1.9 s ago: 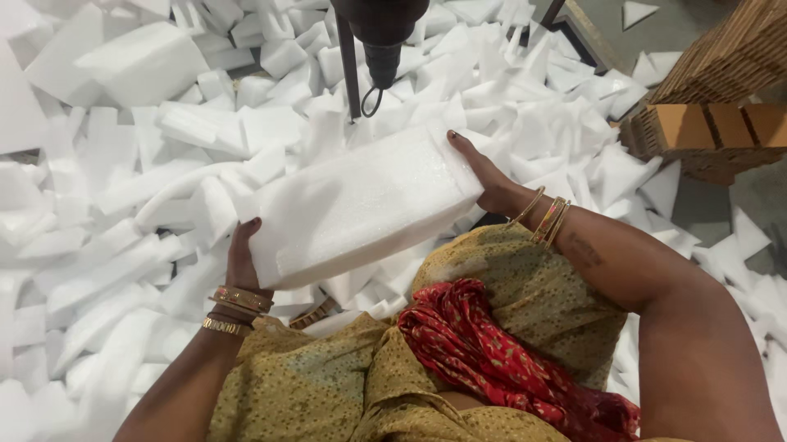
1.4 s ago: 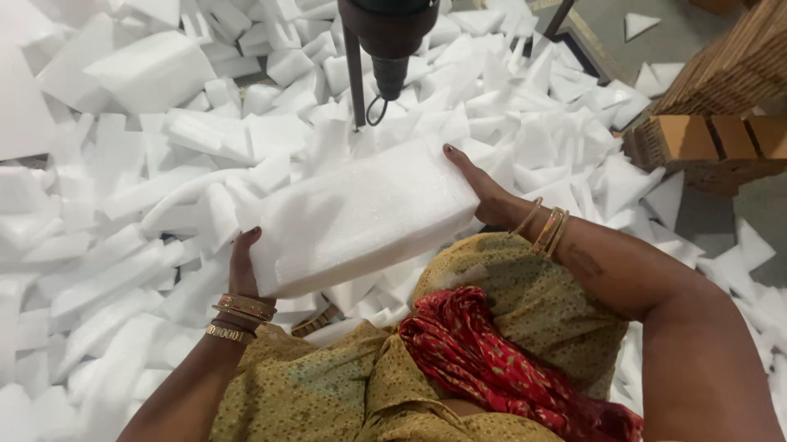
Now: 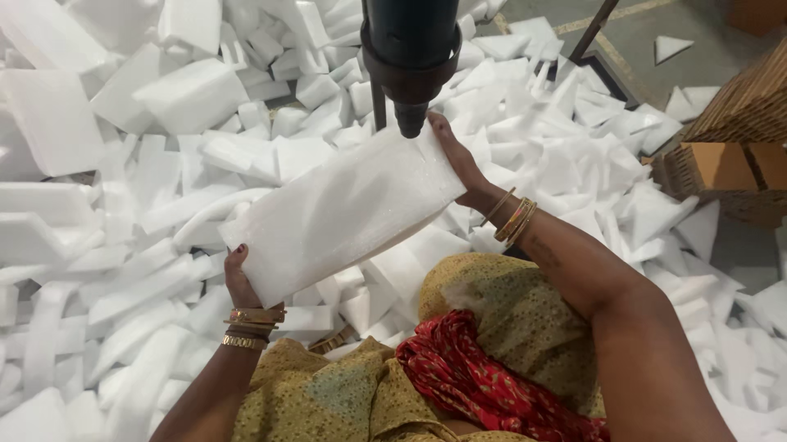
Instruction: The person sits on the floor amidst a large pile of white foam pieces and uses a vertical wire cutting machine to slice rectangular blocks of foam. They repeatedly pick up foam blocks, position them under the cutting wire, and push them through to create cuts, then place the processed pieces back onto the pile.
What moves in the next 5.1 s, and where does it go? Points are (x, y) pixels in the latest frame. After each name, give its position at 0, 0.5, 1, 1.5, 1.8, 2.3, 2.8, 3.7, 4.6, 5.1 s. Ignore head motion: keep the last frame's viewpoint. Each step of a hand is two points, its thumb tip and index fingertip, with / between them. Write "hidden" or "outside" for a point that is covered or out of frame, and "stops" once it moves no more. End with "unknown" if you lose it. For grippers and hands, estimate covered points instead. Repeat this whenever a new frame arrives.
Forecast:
long hollow white foam box: (344, 211) (354, 241) (386, 233) (433, 204) (477, 221) (456, 277) (434, 291) (468, 213) (457, 220) (438, 252)
left hand: (242, 248)/(254, 231) (249, 258)/(261, 247) (284, 252)/(282, 248) (344, 248)/(364, 250) (421, 298)/(411, 296) (369, 249)/(356, 174) (369, 252)/(365, 193) (382, 178)/(374, 164) (361, 176)/(354, 152) (332, 213)/(354, 217)
right hand: (439, 123)/(417, 112) (442, 177)/(421, 159) (473, 164)/(456, 144) (564, 201)/(524, 209) (522, 225)/(507, 211) (503, 239)/(481, 241) (473, 252)/(466, 246) (550, 185)/(539, 170) (532, 189)/(523, 181) (505, 203)/(497, 197)

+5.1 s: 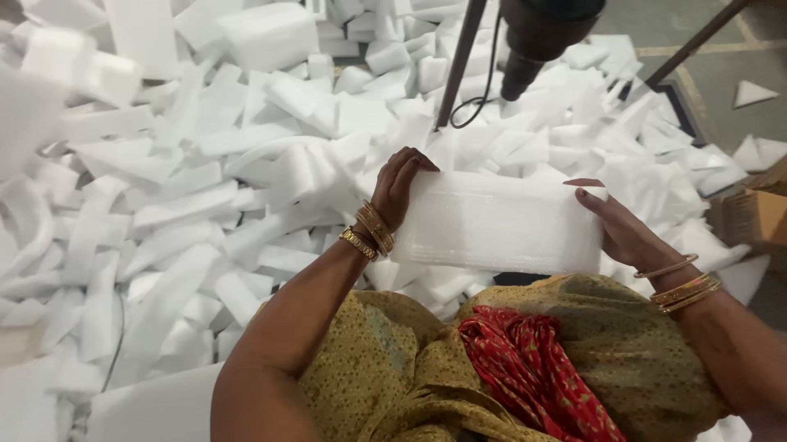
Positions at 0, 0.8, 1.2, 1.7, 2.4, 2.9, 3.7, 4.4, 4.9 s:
long hollow white foam box: (502, 223) (482, 225) (501, 251) (504, 238) (482, 205) (476, 195) (497, 200) (493, 219) (500, 240)
small square foam sheet: hidden hidden hidden hidden hidden hidden (306, 410) (248, 369) (310, 205)
left hand: (415, 160)/(431, 170) (373, 176)/(380, 180) (429, 233)/(401, 201) (252, 218)/(226, 188) (327, 351)/(312, 333) (272, 363)/(249, 354) (289, 413)/(278, 406) (220, 379)/(169, 370) (311, 242)/(284, 194)
right hand: (578, 191)/(566, 186) (592, 194)/(557, 176) (561, 218)/(554, 203) (566, 232)/(562, 212) (521, 205)/(525, 186) (514, 213)/(520, 202) (527, 211)/(532, 204) (544, 222)/(546, 196) (550, 233)/(546, 214)

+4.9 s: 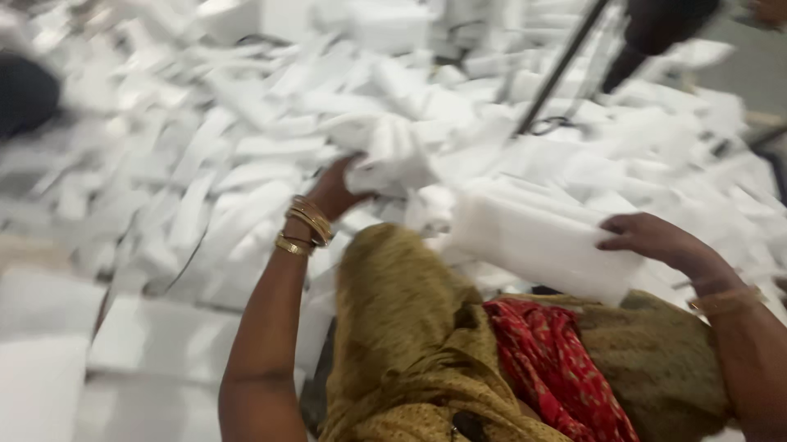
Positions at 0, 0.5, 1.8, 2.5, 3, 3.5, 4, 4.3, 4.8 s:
long hollow white foam box: (547, 246) (540, 223) (533, 216) (576, 239) (545, 226) (563, 211) (604, 219) (627, 179) (623, 195)
small square foam sheet: (384, 166) (470, 160) (425, 174) (494, 200) (460, 208) (468, 199) (519, 191) (530, 149) (524, 168)
left hand: (377, 197)/(364, 152) (459, 219)/(461, 137) (452, 167)/(445, 135) (496, 268)/(505, 157) (467, 146)/(453, 150) (487, 170)/(464, 151) (540, 166)/(527, 139) (553, 108)/(531, 95) (547, 121)/(544, 106)
right hand: (600, 246)/(600, 230) (609, 236)/(595, 227) (661, 201)/(610, 192) (641, 251)/(630, 232) (621, 267)/(644, 240) (614, 271)/(638, 236) (576, 186)/(591, 156) (594, 141)/(613, 118) (575, 153)/(588, 128)

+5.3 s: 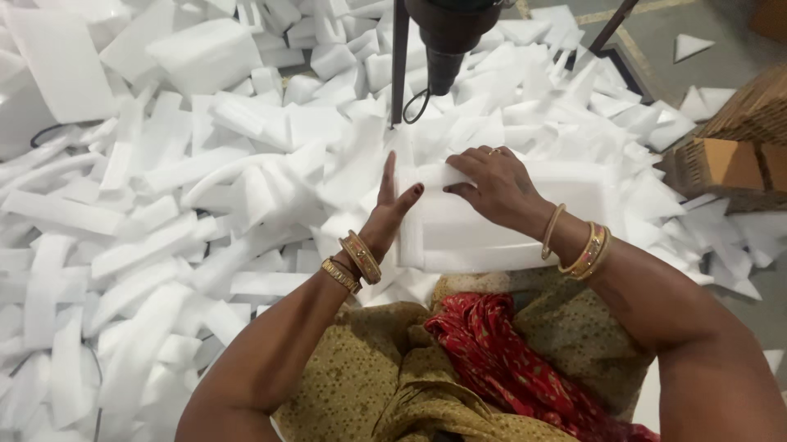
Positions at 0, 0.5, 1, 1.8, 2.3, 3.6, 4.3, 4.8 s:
long hollow white foam box: (507, 217) (494, 211) (496, 136) (493, 166) (469, 227) (428, 228) (407, 226) (378, 224)
small square foam sheet: (408, 219) (407, 210) (410, 150) (401, 176) hidden hidden hidden hidden
left hand: (423, 186)/(393, 150) (421, 203)/(388, 166) (404, 112)/(376, 116) (395, 128)/(391, 142) (388, 151)/(380, 143) (289, 173)/(326, 197) (286, 178)/(336, 192) (222, 173)/(274, 181)
right hand: (454, 189)/(453, 160) (452, 180)/(455, 147) (467, 153)/(470, 125) (446, 170)/(452, 150) (435, 196)/(431, 191) (519, 191)/(493, 171) (526, 167)/(502, 167) (508, 181)/(490, 171)

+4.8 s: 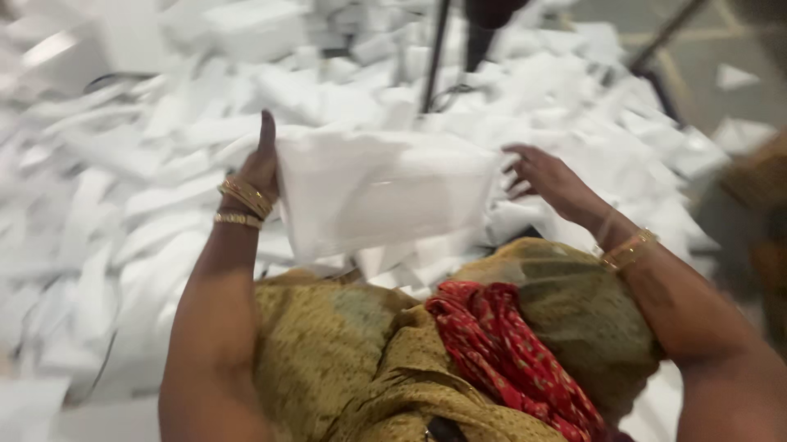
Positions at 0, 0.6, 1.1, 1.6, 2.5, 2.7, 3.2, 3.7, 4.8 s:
long hollow white foam box: (387, 194) outside hidden hidden hidden hidden hidden hidden hidden
small square foam sheet: hidden outside outside outside outside outside outside outside (282, 399)
left hand: (253, 118)/(298, 139) outside unknown
right hand: (515, 166)/(501, 156) (461, 225)/(452, 212) (462, 213)/(456, 202) (461, 209)/(461, 196) (461, 213)/(459, 198) (460, 213)/(461, 199) (482, 209)/(482, 192) (506, 219)/(507, 205) (511, 219)/(511, 204)

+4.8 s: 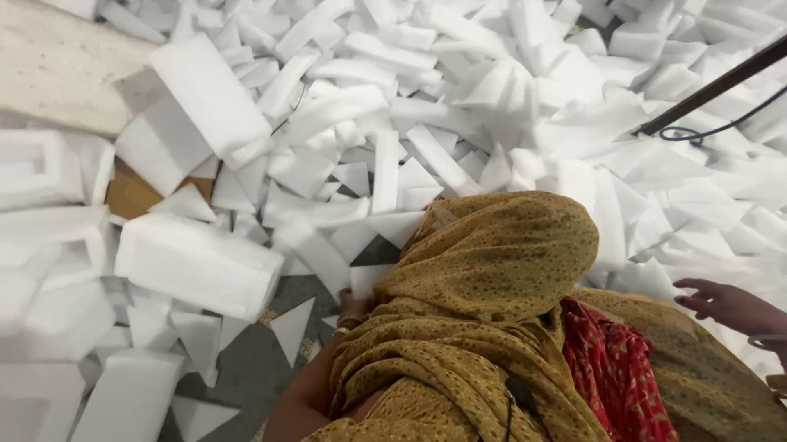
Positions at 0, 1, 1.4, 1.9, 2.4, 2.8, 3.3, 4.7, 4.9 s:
small square foam sheet: (369, 282) (572, 103) (642, 120) (599, 104) (536, 43) (534, 39) (530, 61) (745, 166) (781, 205)
left hand: (381, 299)/(355, 295) (479, 154)/(451, 146) (567, 161)/(557, 144) (540, 135)/(521, 127) (485, 51)/(480, 48) outside outside (546, 47)/(546, 59) (585, 81)/(577, 97)
right hand: (673, 299)/(676, 286) (614, 258)/(616, 244) (643, 183)/(615, 179) (592, 154)/(592, 152) (545, 92)/(549, 99) (528, 108)/(530, 112) (519, 127)/(523, 129) (706, 207)/(726, 217) (697, 236)/(729, 248)

